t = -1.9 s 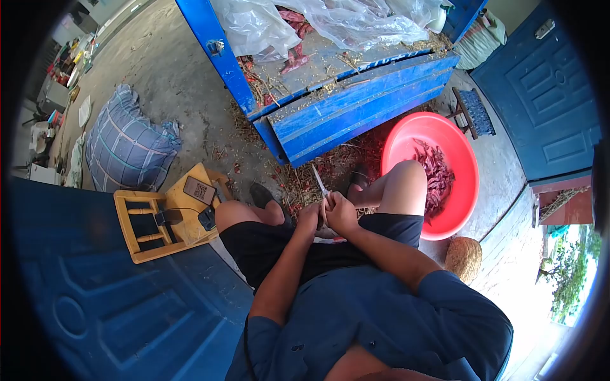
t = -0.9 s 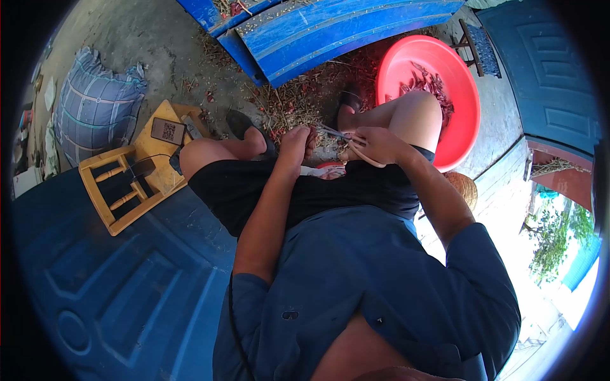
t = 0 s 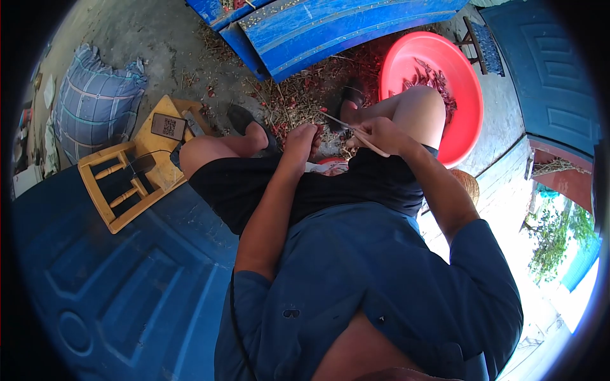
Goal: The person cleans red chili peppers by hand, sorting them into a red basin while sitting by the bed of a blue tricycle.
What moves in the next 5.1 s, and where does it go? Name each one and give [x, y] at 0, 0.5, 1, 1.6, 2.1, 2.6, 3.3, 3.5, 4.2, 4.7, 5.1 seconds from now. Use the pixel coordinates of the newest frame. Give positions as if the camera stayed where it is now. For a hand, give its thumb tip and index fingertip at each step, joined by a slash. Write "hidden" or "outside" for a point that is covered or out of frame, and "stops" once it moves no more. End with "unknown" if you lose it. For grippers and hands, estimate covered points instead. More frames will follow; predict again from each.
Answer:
pink-handled scissors: [354, 131] [338, 99] [420, 34] outside outside outside outside outside [347, 145] [331, 145] [328, 137]
dried red chili pepper: outside outside outside outside outside outside outside outside [316, 145] [302, 142] [300, 150]
left hand: [313, 127]/[320, 133] [322, 128]/[328, 135] [328, 123]/[334, 131] [312, 115]/[317, 122] [304, 115]/[311, 123] [305, 114]/[313, 122] [305, 115]/[312, 123] [306, 115]/[313, 122] [306, 118]/[315, 123] [292, 128]/[300, 131] [296, 136]/[299, 138]
right hand: [351, 143]/[364, 143] [335, 114]/[342, 115] [410, 41]/[420, 49] outside outside outside outside outside [353, 153]/[363, 153] [336, 148]/[345, 139] [333, 145]/[340, 135]

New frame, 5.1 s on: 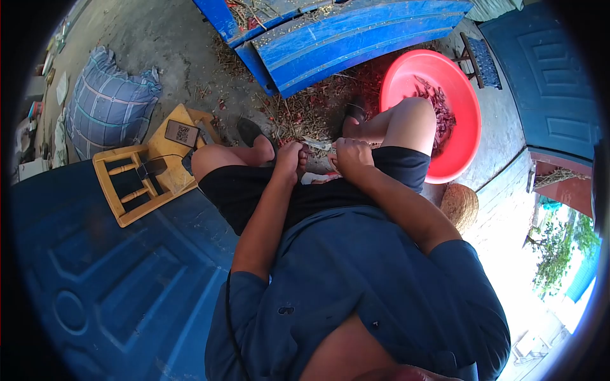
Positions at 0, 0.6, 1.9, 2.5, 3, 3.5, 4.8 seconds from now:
pink-handled scissors: [329, 148] [337, 156] [339, 143] [348, 146] [347, 144] [350, 103] outside
dried red chili pepper: [303, 159] [309, 160] [316, 155] [316, 148] [317, 148] [340, 127] hidden
left hand: [300, 146]/[303, 148] [308, 149]/[310, 151] [317, 151]/[321, 151] [317, 148]/[318, 151] [317, 148]/[318, 150] [320, 150]/[324, 152] [313, 140]/[318, 141]
right hand: [333, 155]/[340, 146] [342, 164]/[348, 157] [342, 154]/[351, 143] [343, 149]/[353, 152] [341, 152]/[354, 151] [344, 119]/[353, 117] outside

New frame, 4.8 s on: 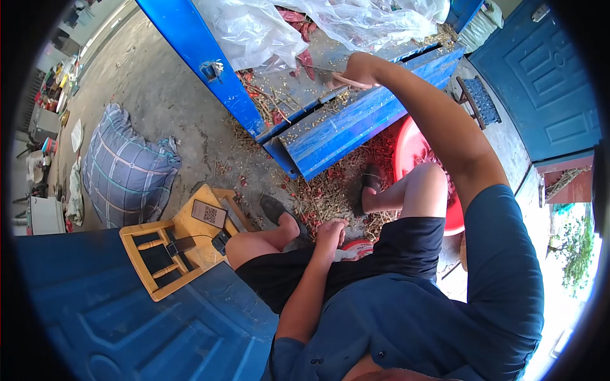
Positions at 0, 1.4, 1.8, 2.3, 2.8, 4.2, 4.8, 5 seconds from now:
pink-handled scissors: [335, 74] [334, 49] [350, 54] stops
dried red chili pepper: [306, 63] [329, 82] [351, 246] [337, 247] [342, 243] [330, 217] [337, 230] [345, 232]
left hand: [342, 225]/[346, 225] [339, 220]/[344, 220] [344, 219]/[349, 221] [331, 230]/[337, 233] [336, 227]/[342, 231] [330, 213]/[337, 212] [335, 221]/[341, 221] [345, 223]/[350, 226]
right hand: [329, 82]/[346, 85] [323, 67]/[328, 70] [354, 235]/[349, 234] [336, 234]/[340, 232] [343, 225]/[344, 228] [334, 201]/[335, 205] [352, 217]/[341, 203] [350, 223]/[345, 217]

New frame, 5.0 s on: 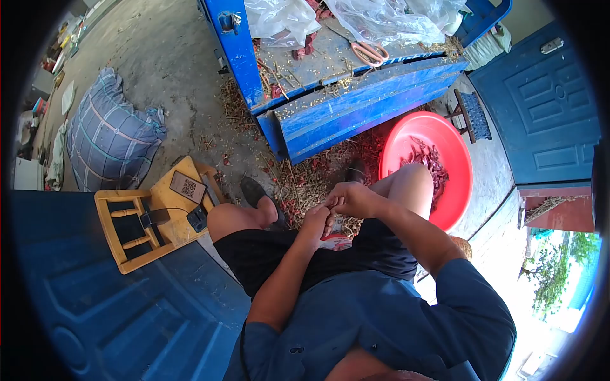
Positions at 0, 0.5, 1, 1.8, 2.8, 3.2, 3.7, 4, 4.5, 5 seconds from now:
dried red chili pepper: [299, 53] [299, 53] [310, 121] [327, 239] [321, 221] [321, 226] [322, 230] [321, 226] [335, 214] [333, 212]
left hand: [329, 209]/[333, 213] [335, 203]/[341, 208] [315, 201]/[321, 204] [324, 207]/[331, 210] [320, 209]/[327, 210] [320, 210]/[325, 212] [324, 215]/[328, 214] [322, 209]/[326, 211] [338, 209]/[343, 210] [335, 212]/[341, 213]
right hand: [335, 209]/[330, 203] [428, 135]/[430, 127] [299, 57]/[290, 53] [338, 225]/[330, 223] [328, 208]/[323, 205] [320, 209]/[316, 208] [328, 208]/[324, 206] [329, 200]/[325, 205] [342, 201]/[339, 199] [339, 204]/[344, 204]

